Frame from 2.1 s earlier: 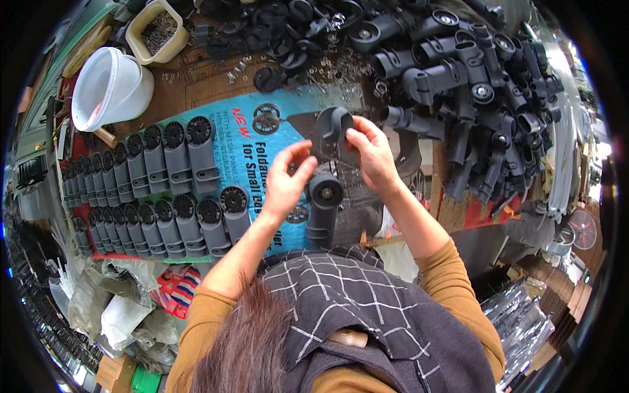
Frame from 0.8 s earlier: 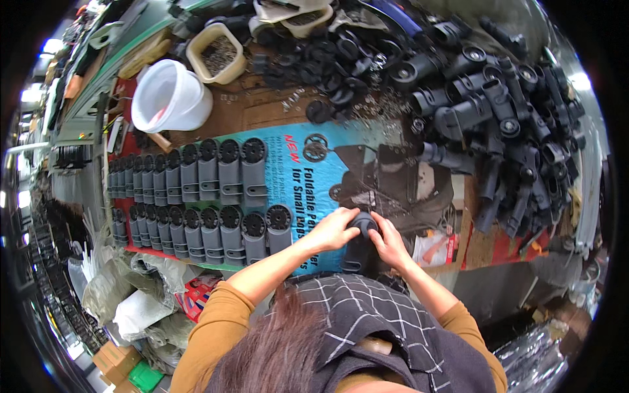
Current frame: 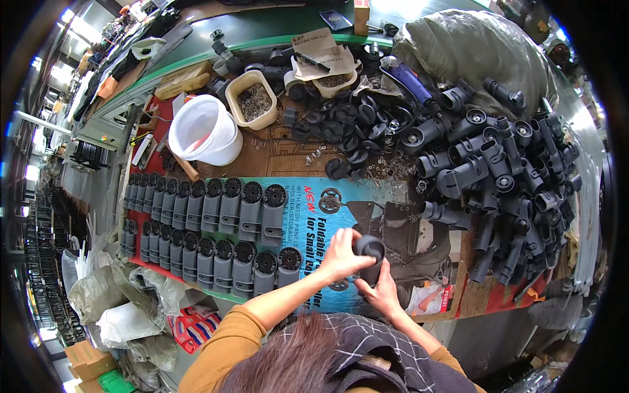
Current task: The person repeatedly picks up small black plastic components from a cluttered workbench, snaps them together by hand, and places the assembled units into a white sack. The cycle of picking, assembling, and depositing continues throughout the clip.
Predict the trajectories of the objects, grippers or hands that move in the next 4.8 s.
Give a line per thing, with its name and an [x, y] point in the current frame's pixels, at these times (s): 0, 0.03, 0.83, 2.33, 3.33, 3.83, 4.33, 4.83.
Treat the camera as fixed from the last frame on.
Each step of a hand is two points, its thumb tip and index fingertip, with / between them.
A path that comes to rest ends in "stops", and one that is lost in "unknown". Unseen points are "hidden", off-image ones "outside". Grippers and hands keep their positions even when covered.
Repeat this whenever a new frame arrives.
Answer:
dark grey plastic joint housing: [370, 262] [370, 259] [367, 263] [425, 284] stops
round black plastic cap: [371, 248] [371, 244] [378, 237] hidden [430, 268] stops
dark grey plastic joint housing: [446, 214] [446, 214] [446, 214] [359, 263] [357, 283] [357, 279] [359, 279] [367, 262]
round black plastic cap: hidden hidden hidden [370, 238] [368, 260] [362, 256] [359, 259] [375, 241]
left hand: [371, 264]/[357, 242] [373, 255]/[356, 234] [343, 212]/[363, 221] [376, 252]/[371, 226] [359, 254]/[360, 247] [356, 263]/[353, 244] [354, 269]/[355, 250] [359, 236]/[360, 222]
right hand: [364, 275]/[378, 259] [361, 278]/[377, 260] [372, 250]/[387, 241] [380, 237]/[377, 228] [374, 262]/[376, 263] [367, 262]/[372, 253] [363, 259]/[369, 253] [359, 283]/[360, 262]

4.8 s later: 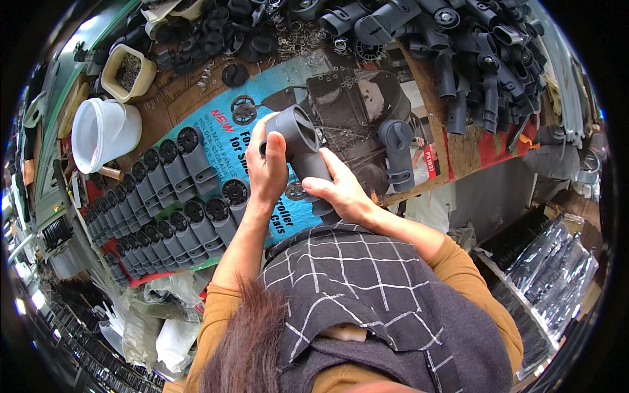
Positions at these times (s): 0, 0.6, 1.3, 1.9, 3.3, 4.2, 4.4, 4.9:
dark grey plastic joint housing: [304, 157] [304, 167] [323, 166] [348, 186] hidden hidden hidden hidden
round black plastic cap: [304, 129] [304, 141] [325, 146] [344, 140] hidden hidden hidden hidden
dark grey plastic joint housing: [457, 110] [457, 110] [457, 110] [457, 110] [457, 110] [298, 179] [311, 175] [308, 173]
left hand: [272, 132]/[278, 117] [247, 128]/[287, 127] [280, 123]/[309, 126] [362, 172]/[325, 125] [356, 164]/[355, 152] [296, 155]/[292, 147] [319, 154]/[310, 144] [279, 132]/[272, 129]
right hand: [306, 186]/[303, 160] [303, 200]/[309, 168] [313, 198]/[342, 146] [355, 184]/[354, 174] [456, 149]/[468, 148] [336, 107]/[328, 113] [282, 49]/[286, 42] [302, 121]/[307, 108]

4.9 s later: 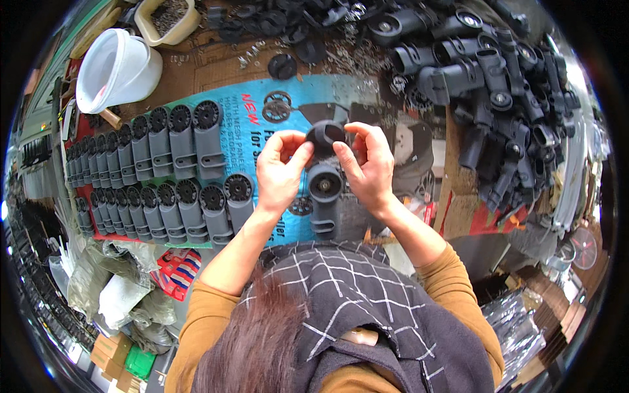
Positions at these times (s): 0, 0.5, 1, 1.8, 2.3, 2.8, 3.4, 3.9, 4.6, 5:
dark grey plastic joint housing: [324, 199] [326, 202] [325, 203] [328, 208] [335, 195] [339, 216] [381, 194] [432, 208] stops
round black plastic cap: [325, 137] [322, 177] [323, 177] [323, 182] [342, 165] [345, 187] [389, 183] [437, 199] [441, 193] [441, 193]
dark grey plastic joint housing: [447, 81] [447, 81] [447, 81] [447, 81] [447, 81] [447, 81] [447, 81] [447, 81] [434, 99] [334, 195]
left hand: [310, 147]/[304, 142] [316, 182]/[307, 164] [314, 186]/[313, 166] [326, 200]/[311, 172] [294, 150]/[324, 148] [308, 154]/[337, 164] [370, 140]/[390, 162] [393, 185]/[403, 179] [287, 135]/[289, 132] [275, 50]/[269, 60]
right hand: [338, 147]/[348, 136] [332, 179]/[341, 172] [329, 182]/[331, 166] [326, 186]/[338, 167] [325, 217]/[325, 194] [346, 190]/[356, 191] [355, 217]/[396, 187] [415, 214]/[444, 209] [438, 112]/[445, 79] [331, 202]/[343, 183]

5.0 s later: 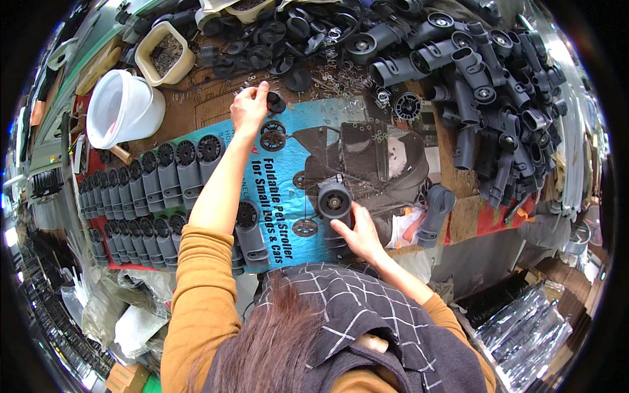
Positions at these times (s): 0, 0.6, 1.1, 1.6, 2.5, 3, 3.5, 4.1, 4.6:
dark grey plastic joint housing: [434, 214] [434, 214] [434, 214] [434, 214] [434, 214] [434, 214] [434, 214] [433, 202] [420, 270]
round black plastic cap: [440, 198] [440, 198] [440, 198] [440, 198] [440, 198] [440, 198] [440, 198] [437, 192] [444, 265]
dark grey plastic joint housing: [337, 214] [338, 227] [337, 221] [336, 224] [338, 211] [346, 234] [359, 222] [368, 221] [413, 252]
round black plastic cap: [273, 102] [333, 193] [335, 194] [333, 200] [345, 187] [351, 208] [366, 207] [377, 197] [428, 237]
left hand: [266, 82]/[262, 93] [321, 196]/[319, 181] [325, 198]/[319, 180] [325, 208]/[325, 185] [318, 180]/[326, 166] [316, 180]/[340, 187] [329, 172]/[351, 182] [376, 221]/[364, 176] [400, 230]/[407, 203]
right hand: [334, 221]/[345, 202] [338, 194]/[344, 196] [341, 199]/[347, 183] [340, 202]/[340, 189] [333, 233]/[333, 211] [348, 209]/[360, 208] [343, 246]/[377, 208] [422, 209]/[434, 207] [418, 277]/[412, 257]

